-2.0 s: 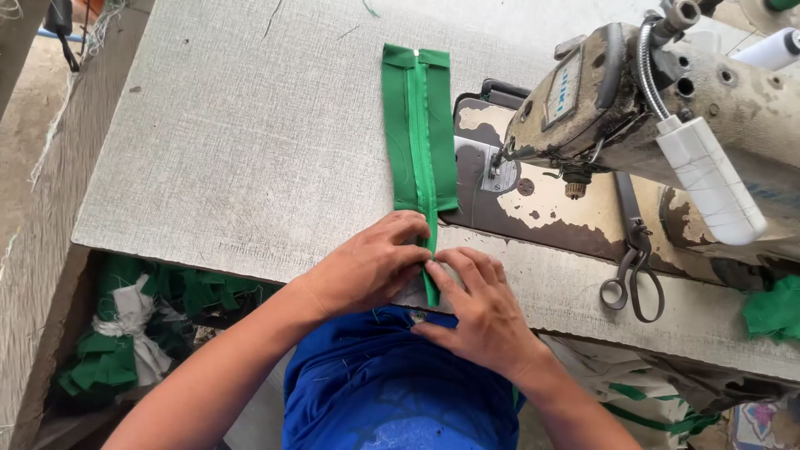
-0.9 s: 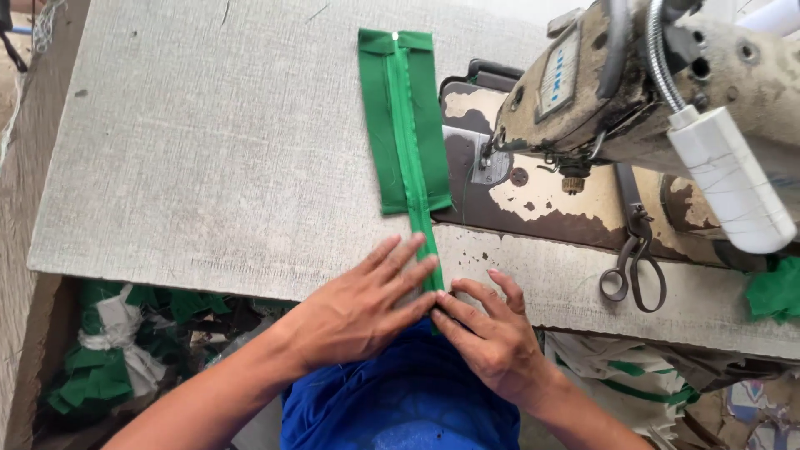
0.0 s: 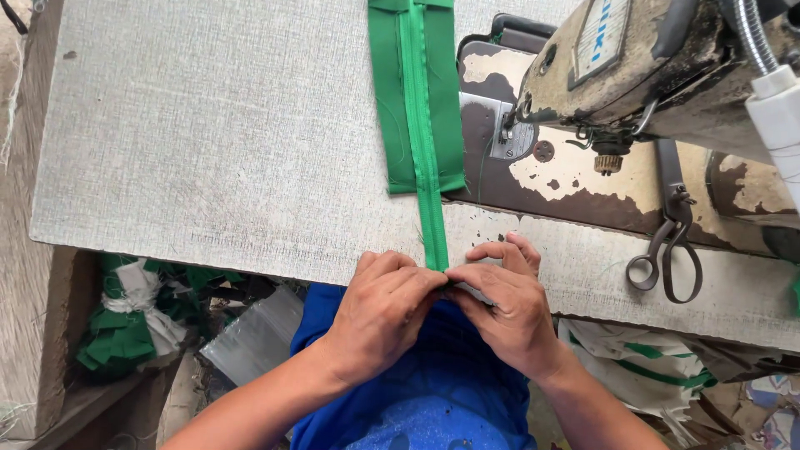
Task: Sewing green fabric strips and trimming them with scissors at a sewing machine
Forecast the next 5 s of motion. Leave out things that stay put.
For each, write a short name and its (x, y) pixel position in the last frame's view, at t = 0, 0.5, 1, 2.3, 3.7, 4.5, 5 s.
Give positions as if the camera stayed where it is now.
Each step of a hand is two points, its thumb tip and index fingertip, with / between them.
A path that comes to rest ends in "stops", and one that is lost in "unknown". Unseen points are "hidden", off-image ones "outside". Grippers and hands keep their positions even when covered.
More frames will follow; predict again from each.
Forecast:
green fabric piece with zipper: (420, 125) (420, 129) (422, 133) (423, 134) (406, 159) (264, 169) (323, 201)
left hand: (439, 290)/(443, 285) (434, 290)/(440, 282) (438, 299)/(433, 286) (436, 282)/(425, 290) (428, 312)/(445, 302) (422, 183)/(407, 184) (509, 182)/(497, 184)
right hand: (450, 287)/(448, 277) (450, 287)/(442, 275) (452, 291)/(446, 286) (451, 283)/(454, 281) (448, 314)/(448, 305) (589, 262)/(602, 230) (514, 240)/(514, 213)

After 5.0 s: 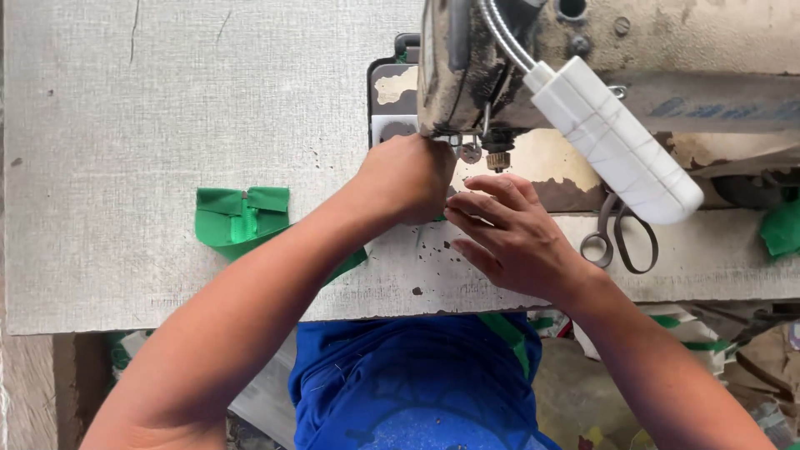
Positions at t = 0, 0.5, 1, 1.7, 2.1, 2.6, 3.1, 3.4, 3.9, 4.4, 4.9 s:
green fabric piece with zipper: (269, 240) (272, 239) (275, 231) (281, 236) (280, 238) (279, 239) (265, 223) (269, 223) (270, 221) (288, 237) (292, 224)
left hand: (445, 185)/(435, 189) (427, 197)/(424, 200) (417, 209)/(411, 218) (424, 238)/(410, 243) (420, 245)/(418, 232) (419, 248)/(418, 229) (425, 220)/(414, 218) (427, 225)/(436, 211) (422, 229)/(430, 211) (419, 226)/(416, 222) (425, 220)/(430, 202)
right hand: (453, 240)/(446, 215) (437, 252)/(438, 214) (437, 210)/(435, 211) (441, 213)/(443, 213) (442, 213)/(441, 213) (445, 210)/(438, 210) (450, 231)/(436, 217) (455, 236)/(439, 215) (449, 244)/(444, 219) (442, 260)/(439, 217) (446, 259)/(442, 217)

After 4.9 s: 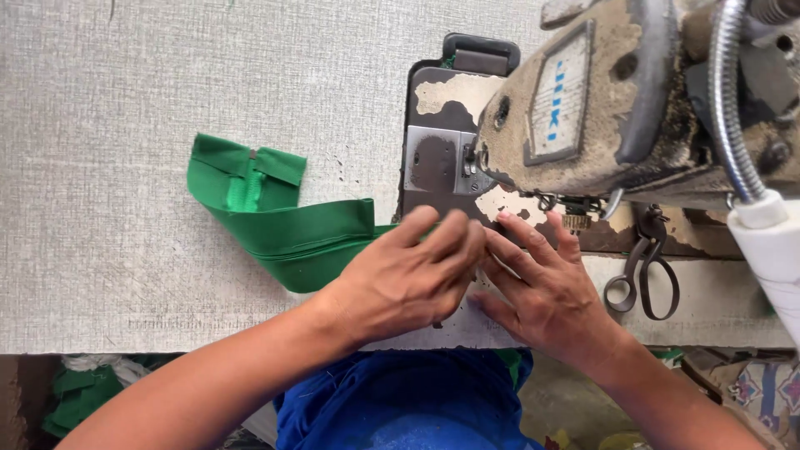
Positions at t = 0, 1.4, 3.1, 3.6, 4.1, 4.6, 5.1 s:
green fabric piece with zipper: (306, 241) (283, 190) (284, 177) (285, 172) (275, 166) (265, 169) (240, 160)
left hand: (469, 261)/(472, 237) (451, 245)/(462, 187) (448, 227)/(456, 185) (449, 220)/(454, 173) (445, 208)/(457, 160) (429, 185)/(435, 142) (408, 110)/(389, 111)
right hand: (472, 292)/(473, 246) (453, 269)/(475, 191) unknown

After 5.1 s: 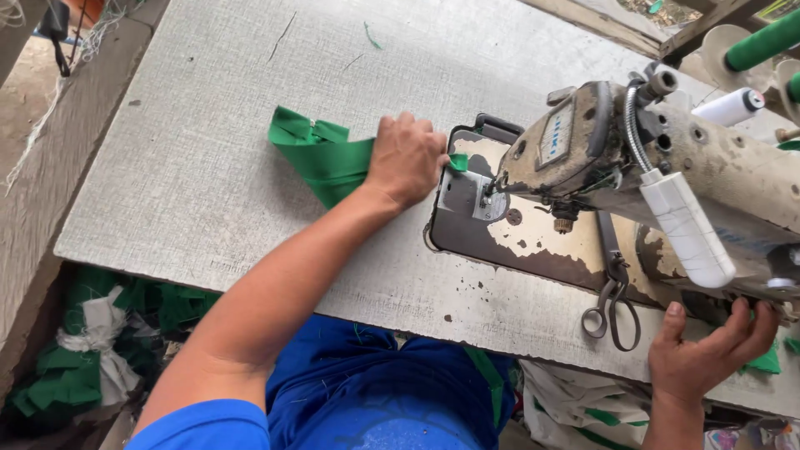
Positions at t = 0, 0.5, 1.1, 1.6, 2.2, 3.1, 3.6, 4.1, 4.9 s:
green fabric piece with zipper: (338, 165) (287, 156) (296, 165) stops
large dark metal scissors: (614, 273) (614, 273) (614, 273) (614, 273) (614, 273) (614, 273) (614, 273) (611, 287) (605, 312)
left hand: (451, 160)/(436, 159) (403, 144)/(419, 124) (580, 193)/(612, 170) (480, 290)/(469, 259) (502, 300)/(495, 307) (547, 221)/(532, 234) (515, 372)/(518, 364) (476, 259)/(472, 259) (472, 256)/(471, 259)
right hand: (679, 306)/(740, 301) (659, 312)/(675, 302) (602, 277)/(611, 265) (620, 300)/(631, 288) (557, 299)/(548, 265) (431, 362)/(420, 345) (603, 370)/(602, 374) (595, 262)/(598, 259) (539, 277)/(546, 296)

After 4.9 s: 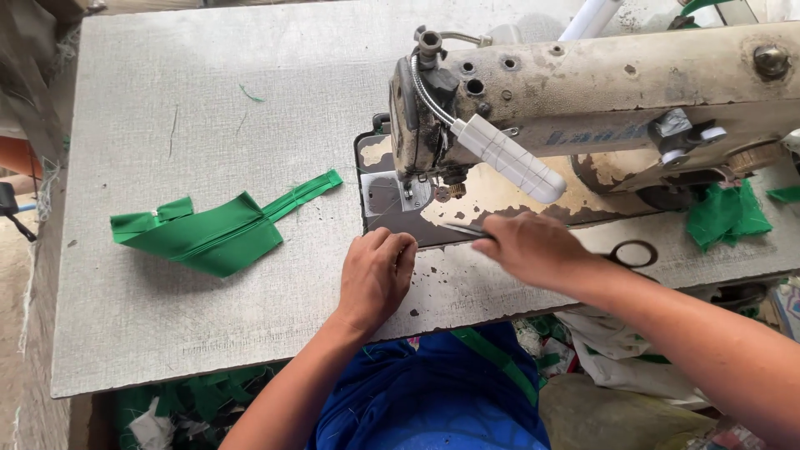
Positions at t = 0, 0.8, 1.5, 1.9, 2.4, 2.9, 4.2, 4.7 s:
large dark metal scissors: (550, 244) (552, 194) stops
left hand: (411, 244)/(412, 247) (405, 183)/(405, 184) (406, 181)/(406, 179) (408, 182)/(407, 187) (407, 184)/(406, 191) (404, 185)/(405, 188) (415, 189)/(408, 189) (411, 193)/(394, 187)
right hand: (478, 237)/(497, 251) (463, 184)/(463, 190) (448, 182)/(451, 189) (440, 183)/(445, 190) (438, 177)/(450, 187) (437, 175)/(449, 185) (421, 195)/(434, 194) (417, 195)/(427, 186)

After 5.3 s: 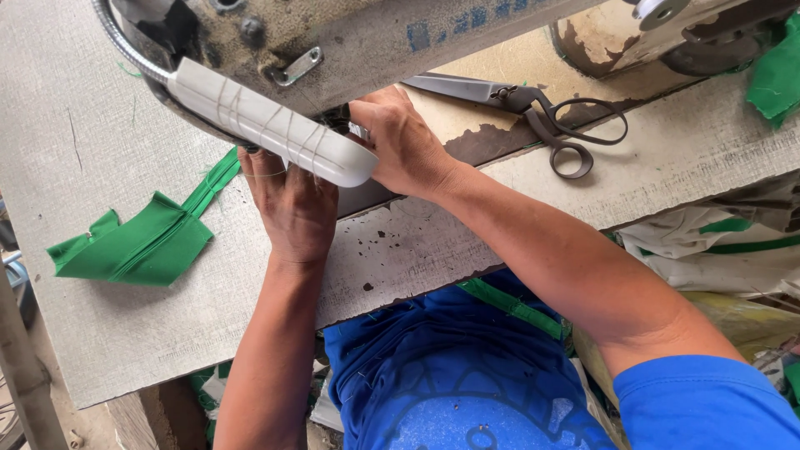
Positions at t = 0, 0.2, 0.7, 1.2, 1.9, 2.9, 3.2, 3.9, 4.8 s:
left hand: (324, 153)/(307, 136) (321, 146)/(306, 133) (314, 149)/(303, 134) (312, 151)/(302, 141) (360, 183)/(364, 182) (334, 157)/(335, 155) (312, 152)/(311, 162) (307, 157)/(315, 164) (304, 156)/(294, 188)
right hand: (359, 137)/(372, 139) (342, 127)/(358, 137) (337, 124)/(328, 115) (323, 135)/(336, 131) (365, 170)/(375, 165) (367, 147)/(386, 153) (374, 113)/(402, 132) (416, 130)/(399, 128) (408, 126)/(391, 129)

